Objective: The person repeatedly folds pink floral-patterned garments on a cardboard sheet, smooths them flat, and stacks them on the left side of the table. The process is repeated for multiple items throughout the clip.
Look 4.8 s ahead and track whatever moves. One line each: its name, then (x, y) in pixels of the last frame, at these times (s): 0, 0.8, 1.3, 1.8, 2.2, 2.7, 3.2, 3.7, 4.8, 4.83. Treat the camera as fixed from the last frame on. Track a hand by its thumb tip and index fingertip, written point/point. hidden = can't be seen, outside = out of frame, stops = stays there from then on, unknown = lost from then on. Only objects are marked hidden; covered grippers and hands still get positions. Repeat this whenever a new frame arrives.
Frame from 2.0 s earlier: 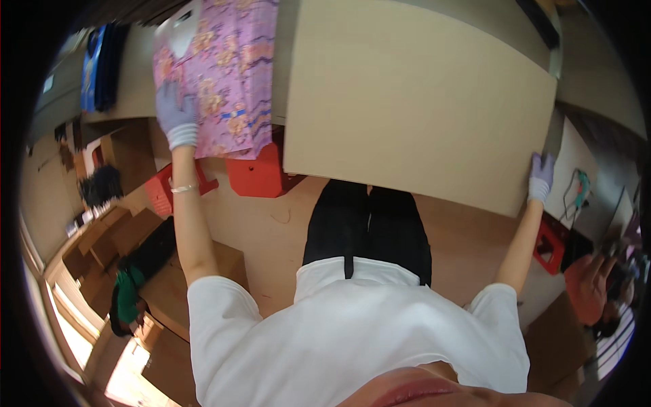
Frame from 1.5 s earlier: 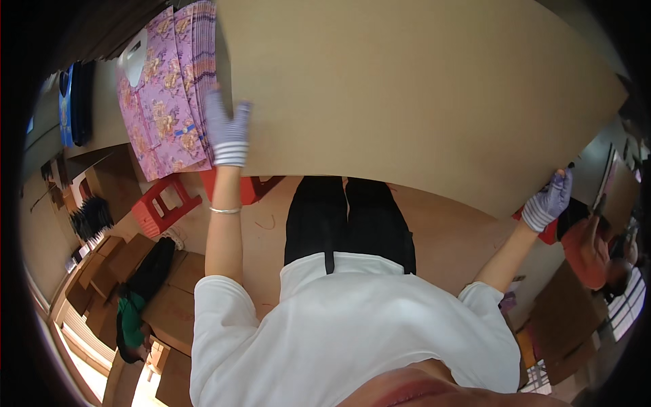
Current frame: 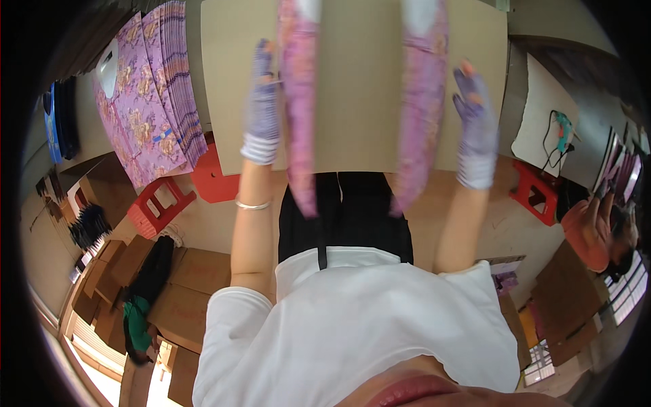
pink floral paper garment: (358, 86) (329, 87) (325, 97) (323, 95) (327, 66) (328, 70) (322, 77) (327, 80) (364, 62) (364, 62)
left hand: (272, 71)/(272, 47) (345, 75)/(337, 43) (349, 95)/(344, 64) (349, 104)/(344, 73) (338, 132)/(359, 100) outside (343, 164)/(359, 133) (334, 87)/(334, 59) (352, 70)/(350, 42) (351, 70)/(349, 42)
right hand: (458, 98)/(465, 67) (378, 122)/(379, 110) (356, 115)/(365, 102) (354, 122)/(366, 104) (357, 137)/(366, 109) (359, 147)/(371, 117) (387, 127)/(393, 105) (532, 88)/(519, 73) (371, 58)/(384, 32) (372, 52)/(385, 27)

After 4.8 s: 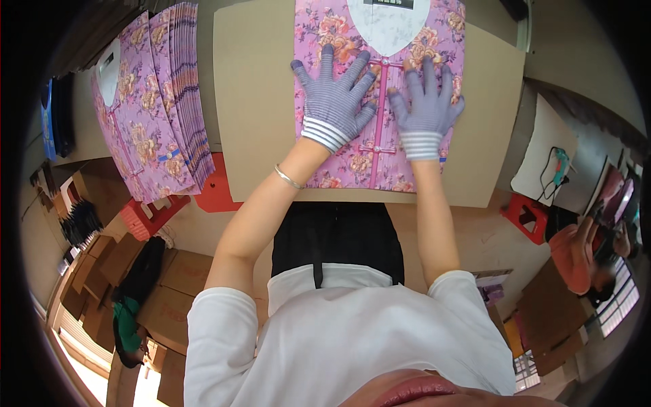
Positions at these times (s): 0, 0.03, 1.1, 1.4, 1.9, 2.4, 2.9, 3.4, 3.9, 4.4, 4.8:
pink floral paper garment: (379, 92) (380, 92) (382, 89) (379, 90) (380, 105) (383, 128) (377, 120) (376, 123) (146, 138) (136, 126) (136, 126)
pink floral paper garment: (371, 102) (371, 102) (371, 102) (371, 102) (371, 102) (371, 102) (371, 102) (371, 102) (371, 102) (371, 95) (398, 114)
left hand: (369, 102)/(370, 72) (369, 102)/(369, 72) (365, 110)/(369, 89) (361, 112)/(365, 97) (353, 102)/(365, 85) (349, 132)/(362, 115) (351, 144)/(368, 126) (313, 174)/(302, 152) (123, 188)/(112, 175) (264, 138)/(266, 110) (246, 120)/(224, 97)
right hand: (389, 90)/(405, 65) (390, 84)/(406, 59) (390, 78)/(405, 49) (403, 142)/(399, 112) (411, 53)/(410, 20) (383, 223)/(386, 192) (419, 47)/(415, 15) (430, 156)/(447, 138) (459, 152)/(471, 132) (500, 126)/(517, 127) (551, 192)/(557, 188)

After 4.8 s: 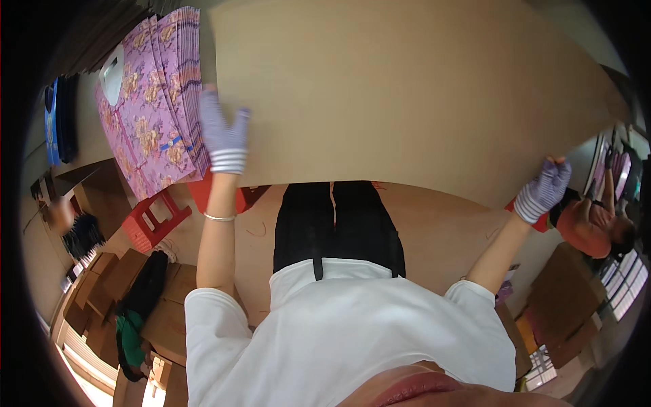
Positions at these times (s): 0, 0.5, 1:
pink floral paper garment: (387, 92) (382, 97) (370, 103)
left hand: (246, 109)/(226, 88) (275, 100)/(263, 70) (317, 90)/(294, 51)
right hand: (545, 155)/(549, 150) (496, 109)/(498, 100) (455, 102)/(460, 81)

